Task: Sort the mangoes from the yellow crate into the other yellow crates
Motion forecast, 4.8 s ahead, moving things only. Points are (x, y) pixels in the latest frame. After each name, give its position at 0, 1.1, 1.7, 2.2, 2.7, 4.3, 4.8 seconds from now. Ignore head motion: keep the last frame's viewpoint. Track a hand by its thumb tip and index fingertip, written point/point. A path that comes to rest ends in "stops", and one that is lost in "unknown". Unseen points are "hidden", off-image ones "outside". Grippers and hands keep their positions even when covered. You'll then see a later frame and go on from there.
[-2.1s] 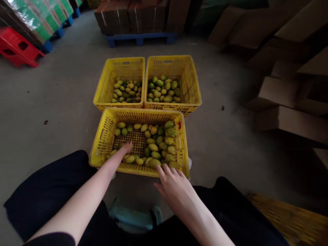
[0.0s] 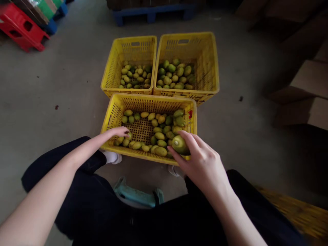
small yellow mango: (128, 136) (145, 128) (145, 125) (141, 127) (143, 112) (121, 106) (127, 107)
large yellow-green mango: (180, 144) (175, 128) (174, 124) (161, 134) (169, 112) (163, 115) (164, 115)
left hand: (134, 131)/(132, 131) (142, 132)/(148, 113) (142, 125)/(156, 107) (143, 106)/(140, 125) (143, 114)/(144, 99) (114, 85)/(120, 92) (117, 93)/(126, 92)
right hand: (172, 145)/(177, 133) (174, 135)/(174, 116) (167, 135)/(175, 103) (156, 117)/(151, 125) (155, 120)/(168, 106) (166, 95)/(161, 102) (165, 100)/(151, 104)

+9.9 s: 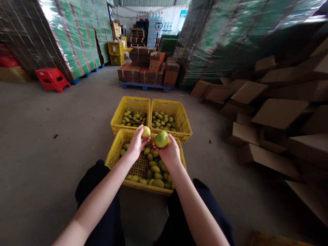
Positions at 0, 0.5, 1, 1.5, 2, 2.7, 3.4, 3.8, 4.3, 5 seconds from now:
small yellow mango: (146, 132) (150, 130) (152, 131) (152, 132) (151, 127) (152, 129) (151, 131) (151, 132) (150, 134) (150, 131)
left hand: (142, 129)/(144, 126) (155, 136)/(151, 124) (157, 137)/(154, 126) (157, 137)/(151, 124) (148, 128)/(148, 122) (153, 131)/(151, 125) (156, 135)/(153, 129) (151, 132)/(151, 130) (152, 132)/(152, 131) (155, 137)/(152, 126)
right hand: (168, 133)/(163, 133) (160, 138)/(167, 127) (159, 137)/(166, 128) (159, 137)/(166, 128) (163, 134)/(165, 127) (165, 133)/(165, 129) (163, 134)/(159, 134) (166, 133)/(162, 134) (163, 133)/(158, 135) (161, 135)/(165, 128)

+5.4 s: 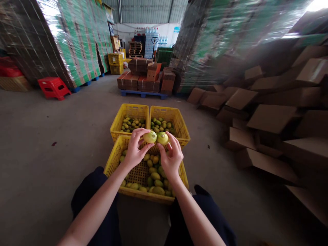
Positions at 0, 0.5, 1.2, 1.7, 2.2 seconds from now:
small yellow mango: (150, 137) (146, 137) (147, 141) (143, 143) (141, 144)
large yellow-green mango: (162, 139) (158, 141) (159, 147) (160, 149) (162, 151)
left hand: (153, 144)/(150, 132) (147, 133)/(146, 134) (144, 137)/(148, 134) (141, 135)/(148, 139) (141, 135)/(145, 139)
right hand: (160, 144)/(166, 132) (161, 141)/(159, 137) (162, 141)/(157, 141) (161, 139)/(158, 141) (161, 140)/(160, 143)

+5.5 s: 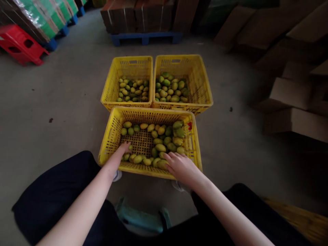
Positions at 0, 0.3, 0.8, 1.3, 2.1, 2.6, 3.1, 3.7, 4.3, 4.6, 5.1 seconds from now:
small green mango: (130, 148) (137, 141) hidden hidden hidden hidden hidden hidden hidden hidden hidden
large green mango: hidden (175, 156) (192, 166) (189, 157) (162, 147) (169, 172) (177, 158) (178, 153) (179, 153) (177, 147) (168, 151)
round pale yellow mango: hidden hidden hidden (142, 154) (136, 143) (134, 158) (152, 147) (152, 146) (151, 149) (148, 146) (137, 144)
left hand: (133, 150)/(132, 146) (141, 145)/(139, 139) (153, 138)/(155, 138) (147, 159)/(144, 156) (144, 160)/(138, 129) (141, 167)/(127, 145) (159, 162)/(157, 132) (158, 165)/(156, 127) (158, 169)/(151, 136) (153, 161)/(153, 127) (131, 123)/(145, 133)
right hand: (166, 162)/(164, 160) (169, 154)/(168, 153) (187, 144)/(183, 151) (193, 150)/(192, 149) (148, 159)/(157, 132) (154, 170)/(173, 159) (172, 155)/(173, 141) (174, 157)/(182, 142) (169, 163)/(185, 138) (181, 150)/(181, 136) (176, 136)/(164, 140)

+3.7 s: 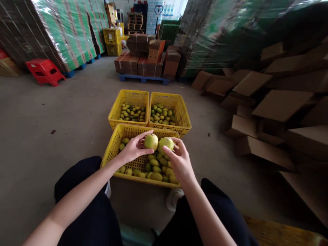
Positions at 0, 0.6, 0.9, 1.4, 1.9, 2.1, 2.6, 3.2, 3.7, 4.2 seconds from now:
large green mango: (166, 146) (166, 144) (165, 143) (160, 147) (159, 151) (158, 151) (160, 150) (160, 150) (157, 149) (164, 144)
round pale yellow mango: (151, 142) (151, 142) (149, 140) (141, 143) (138, 145) (138, 146) (138, 141) (141, 140) (144, 143) (147, 136)
left hand: (155, 151)/(154, 132) (155, 152)/(151, 135) (152, 145)/(152, 131) (138, 129)/(146, 136) (135, 132)/(141, 139) (132, 135)/(141, 139) (135, 132)/(142, 136) (140, 133)/(146, 139) (143, 134)/(148, 144) (153, 144)/(148, 129)
right hand: (163, 146)/(168, 141) (160, 149)/(168, 137) (167, 142)/(167, 138) (164, 137)/(158, 141) (159, 140)/(157, 145) (163, 137)/(153, 144) (158, 140)/(157, 143) (162, 143)/(156, 142) (158, 142)/(155, 145) (158, 146)/(165, 135)

